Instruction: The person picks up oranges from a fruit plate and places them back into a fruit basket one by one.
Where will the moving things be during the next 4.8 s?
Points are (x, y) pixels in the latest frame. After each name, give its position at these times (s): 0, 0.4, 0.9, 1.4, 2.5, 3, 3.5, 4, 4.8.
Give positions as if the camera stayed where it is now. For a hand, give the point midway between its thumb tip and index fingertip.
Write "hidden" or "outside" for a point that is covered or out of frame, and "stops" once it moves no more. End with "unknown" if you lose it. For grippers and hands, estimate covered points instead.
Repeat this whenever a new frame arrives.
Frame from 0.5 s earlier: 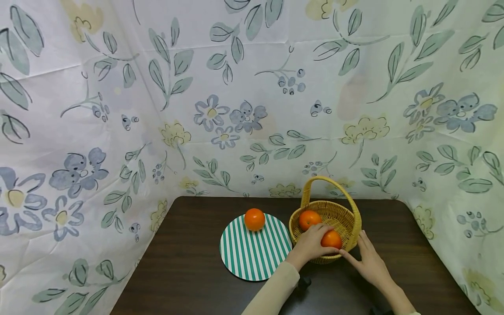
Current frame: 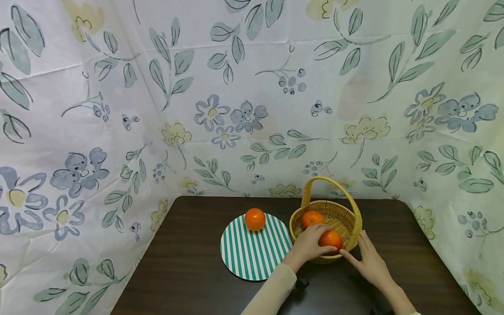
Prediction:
left hand: (336, 240) (332, 238) (327, 236) (322, 235) (311, 233) (305, 232) (297, 230) (290, 227) (281, 225)

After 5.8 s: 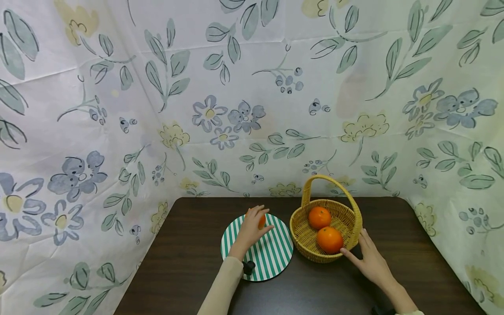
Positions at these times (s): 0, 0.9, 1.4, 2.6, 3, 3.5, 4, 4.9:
orange: (256, 220) (256, 220) (256, 219) (256, 219) (257, 221) (257, 220) (259, 219) (268, 222)
left hand: (271, 219) (265, 217) (262, 216) (260, 218) (260, 219) (260, 218) (263, 217) (273, 219)

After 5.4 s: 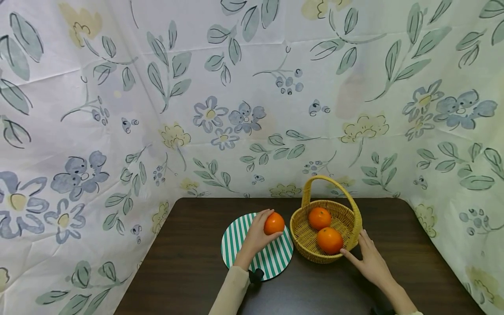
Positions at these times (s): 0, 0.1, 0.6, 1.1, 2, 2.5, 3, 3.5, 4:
orange: (273, 224) (274, 224) (278, 224) (281, 225) (293, 224) (299, 224) (302, 224) (304, 227) (306, 229)
left hand: (278, 222) (279, 222) (282, 222) (286, 223) (299, 221) (304, 222) (308, 223) (311, 225) (312, 228)

